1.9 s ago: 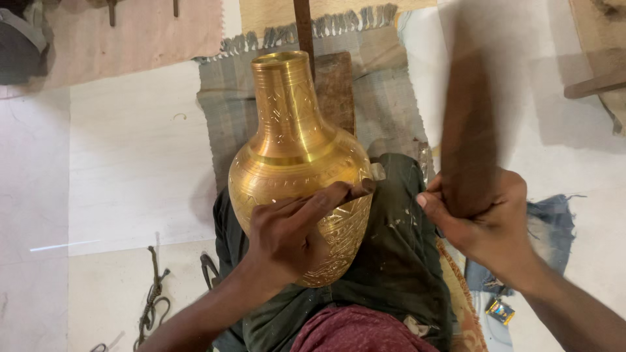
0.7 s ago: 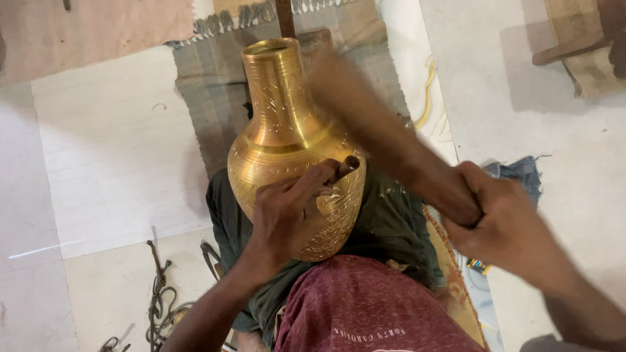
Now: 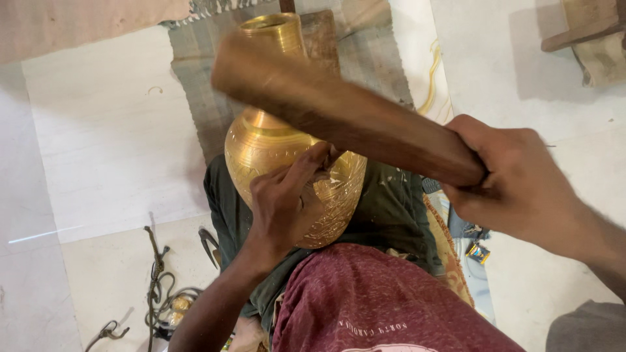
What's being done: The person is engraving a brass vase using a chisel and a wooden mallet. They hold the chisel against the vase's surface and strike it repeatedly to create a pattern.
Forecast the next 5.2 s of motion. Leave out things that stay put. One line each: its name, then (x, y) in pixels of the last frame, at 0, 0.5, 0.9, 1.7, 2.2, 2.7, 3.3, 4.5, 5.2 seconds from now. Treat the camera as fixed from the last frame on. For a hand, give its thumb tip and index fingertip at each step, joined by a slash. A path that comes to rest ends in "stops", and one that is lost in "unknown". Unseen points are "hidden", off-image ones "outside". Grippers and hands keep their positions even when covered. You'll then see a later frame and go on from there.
engraved brass vase: (291, 142) (291, 112) (291, 133) (286, 154) (289, 115) (290, 111) (280, 164) (288, 128) (288, 132)
small metal chisel: (329, 159) (317, 178) (322, 158) (310, 169) hidden hidden (303, 172) hidden hidden
dark wooden mallet stick: (347, 117) (335, 144) (313, 79) (298, 127) (303, 145) (299, 143) (229, 120) (278, 166) (278, 178)
left hand: (307, 175)/(323, 143) (304, 182)/(317, 151) (302, 177)/(312, 148) (293, 176)/(299, 150) (295, 182)/(294, 151) (295, 177)/(293, 158) (297, 175)/(291, 160) (302, 180)/(295, 175) (292, 190)/(279, 176)
right hand: (452, 192)/(449, 161) (462, 181)/(455, 147) (433, 178)/(435, 154) (429, 182)/(428, 142) (447, 174)/(441, 138) (442, 170)/(430, 134) (408, 163)/(398, 125) (406, 165)/(390, 125) (396, 179)/(377, 136)

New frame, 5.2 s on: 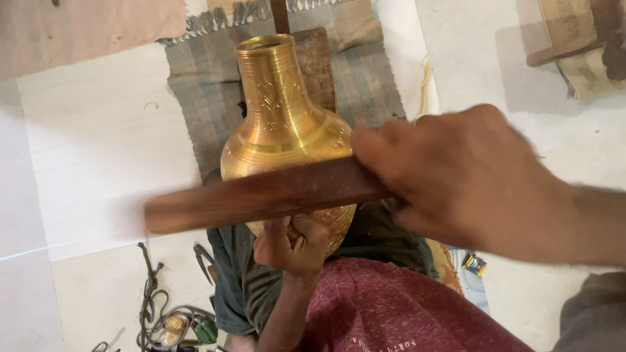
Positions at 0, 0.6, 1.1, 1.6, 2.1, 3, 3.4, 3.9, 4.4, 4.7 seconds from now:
dark wooden mallet stick: (274, 193) (276, 180) (364, 144) (346, 205) (372, 180) (343, 199) (297, 238) (283, 246) (277, 256) (278, 245)
left hand: (289, 205)/(275, 190) (291, 201)/(266, 190) (295, 201)/(288, 199) (294, 212)/(275, 203) stops
right hand: (391, 192)/(371, 151) (404, 186)/(384, 153) (391, 203)/(387, 179) (405, 227)/(340, 209) (379, 205)/(303, 176) (374, 216)/(314, 203) (370, 227)/(291, 220) (356, 219)/(268, 222) (340, 217)/(263, 233) (350, 225)/(296, 218)

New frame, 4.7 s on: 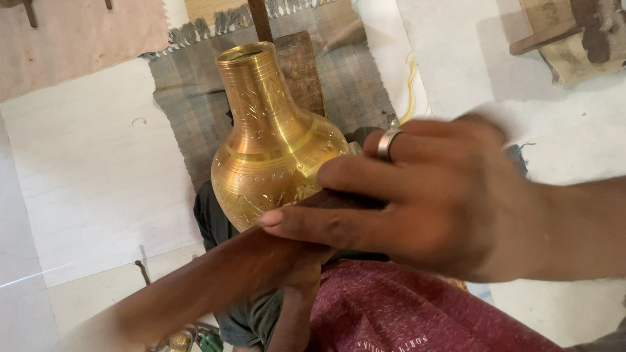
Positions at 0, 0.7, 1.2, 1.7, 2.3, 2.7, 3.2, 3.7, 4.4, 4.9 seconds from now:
engraved brass vase: (276, 154) (277, 153) (277, 153) (280, 156) (305, 162) (312, 156) (293, 121) (317, 175) stops
small metal chisel: hidden hidden hidden (205, 260) (298, 165) (267, 185) (289, 199) (286, 198) (285, 193) (287, 193)
dark wooden mallet stick: (274, 254) (280, 264) (282, 256) (346, 201) (433, 183) (439, 133) (258, 177) (218, 202) (210, 193) (212, 188)
left hand: (293, 215)/(275, 208) (292, 214)/(274, 208) (290, 213)/(273, 207) (259, 224)/(235, 221) (287, 186)/(302, 174) (283, 195)/(264, 173) (287, 205)/(281, 196) (286, 198)/(285, 193) (286, 201)/(276, 186) (286, 198)/(279, 185)
right hand: (345, 228)/(289, 225) (310, 238)/(236, 245) (336, 223)/(266, 228) (429, 173)/(402, 127) (406, 215)/(413, 211) (404, 210)/(411, 191) (358, 170)/(333, 142) (297, 147)/(280, 127) (316, 154)/(297, 132) (334, 148)/(315, 126)

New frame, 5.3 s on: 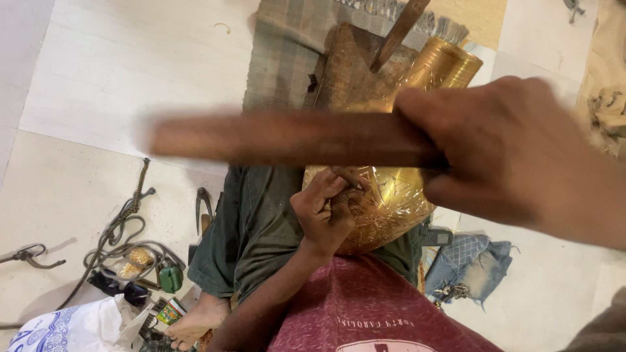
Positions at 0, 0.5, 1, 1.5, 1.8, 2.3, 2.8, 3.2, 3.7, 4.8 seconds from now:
engraved brass vase: (388, 179) (389, 178) (387, 182) (387, 194) (391, 184) (390, 133) (386, 142) (385, 147) (398, 130) (405, 153)
small metal chisel: (348, 178) (351, 179) (351, 180) (356, 191) (355, 181) (359, 194) hidden hidden hidden (411, 242)
dark wooden mallet stick: (298, 139) (314, 143) (309, 141) (299, 157) (311, 134) (330, 163) (352, 172) (362, 182) (392, 168) (534, 311)
left hand: (344, 186)/(345, 161) (342, 187)/(353, 166) (338, 190)/(355, 172) (338, 202)/(354, 178) (341, 190)/(351, 167) (339, 200)/(356, 181) (343, 194)/(368, 182) (347, 196)/(367, 194) (345, 177)/(350, 172) (380, 199)/(423, 230)
right hand: (436, 153)/(431, 136) (445, 161)/(446, 146) (436, 169)/(433, 145) (415, 164)/(410, 148) (440, 172)/(444, 155) (462, 186)/(465, 172) (473, 193)/(466, 171) (476, 205)/(467, 177) (480, 216)/(476, 180) (460, 292)/(476, 294)

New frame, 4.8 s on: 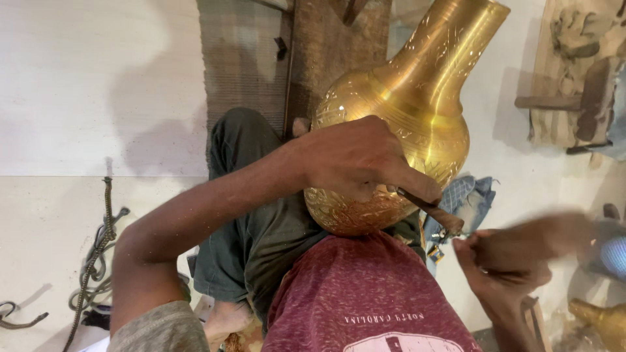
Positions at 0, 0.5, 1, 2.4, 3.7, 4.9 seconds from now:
small metal chisel: (426, 208) (427, 218) (427, 215) (423, 210) (425, 212) (378, 128)
dark wooden mallet stick: (533, 242) (490, 247) (531, 258) (497, 233) (577, 220) (526, 229)
left hand: (385, 170)/(437, 196) (382, 176)/(431, 204) (389, 181)/(428, 192) (377, 169)/(421, 189) (376, 172)/(418, 183) (366, 132)/(381, 128)
right hand: (464, 238)/(479, 237) (480, 241)/(503, 240) (491, 237)/(503, 245) (499, 228)/(517, 224) (523, 220)/(533, 218) (498, 214)/(518, 199)

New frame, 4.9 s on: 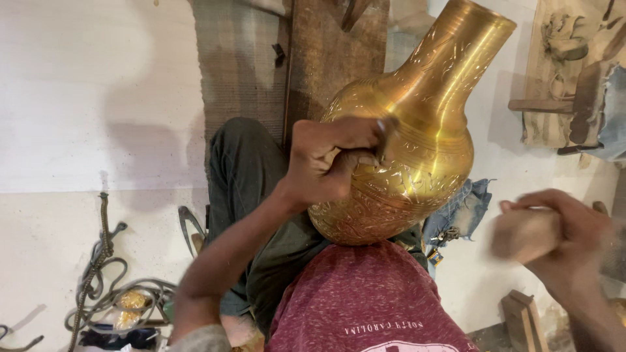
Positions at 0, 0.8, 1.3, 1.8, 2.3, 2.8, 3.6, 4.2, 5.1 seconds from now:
engraved brass vase: (406, 137) (400, 138) (386, 132) (387, 159) (386, 148) (387, 143) (391, 159) (391, 154) (384, 144)
small metal chisel: (382, 140) (404, 183) (387, 172) (360, 154) (362, 147) (349, 161) (365, 158) (362, 150) (328, 145)
dark wooden mallet stick: (526, 235) (563, 160) (467, 147) (390, 117) (356, 84) (384, 20) (366, 115) (375, 89) (339, 98)
left hand: (369, 143)/(385, 140) (355, 183)/(393, 170) (337, 177)/(376, 164) (350, 153)/(361, 150) (343, 158)/(363, 138) (336, 154)/(354, 144) (341, 155)/(363, 147) (350, 153)/(365, 140) (338, 152)/(338, 133)
right hand: (498, 220)/(517, 205) (490, 228)/(505, 202) (485, 214)/(485, 185) (469, 186)/(459, 156) (471, 153)/(468, 130) (461, 135)/(470, 104) (464, 155)/(443, 116) (460, 151)/(450, 118) (434, 123)/(411, 89)

